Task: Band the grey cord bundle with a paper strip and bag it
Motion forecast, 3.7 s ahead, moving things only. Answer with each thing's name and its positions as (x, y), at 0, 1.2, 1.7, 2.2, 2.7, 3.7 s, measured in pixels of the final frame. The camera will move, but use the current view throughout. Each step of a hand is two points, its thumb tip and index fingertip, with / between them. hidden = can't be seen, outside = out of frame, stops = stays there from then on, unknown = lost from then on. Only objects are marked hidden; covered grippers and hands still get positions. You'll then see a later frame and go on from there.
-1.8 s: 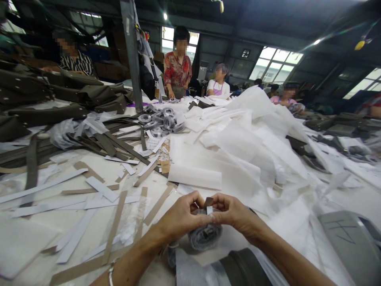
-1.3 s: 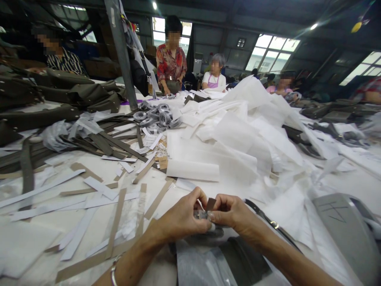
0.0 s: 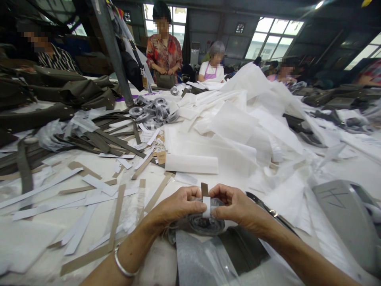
grey coiled cord bundle: (205, 219) (208, 218) (209, 219) (207, 207) (203, 202) (204, 203)
brown and white paper strip: (206, 201) (207, 200) (205, 199) (207, 196) (209, 190) (207, 185)
right hand: (212, 215)/(209, 201) (216, 208)/(207, 200) (213, 208)/(205, 198) (217, 204)/(212, 191) (214, 208)/(210, 197) (219, 208)/(213, 199)

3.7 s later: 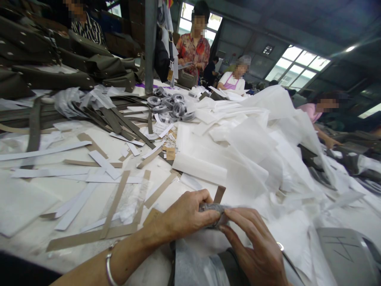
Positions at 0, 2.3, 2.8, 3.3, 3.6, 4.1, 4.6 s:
grey coiled cord bundle: (213, 215) (221, 216) (215, 211) (213, 214) (214, 220) (219, 222) (213, 220)
left hand: (217, 216)/(209, 214) (214, 228)/(224, 220) (211, 217)/(219, 206) (209, 216)/(220, 207) (209, 218)/(219, 208) (211, 217)/(220, 212) (211, 213)/(218, 207)

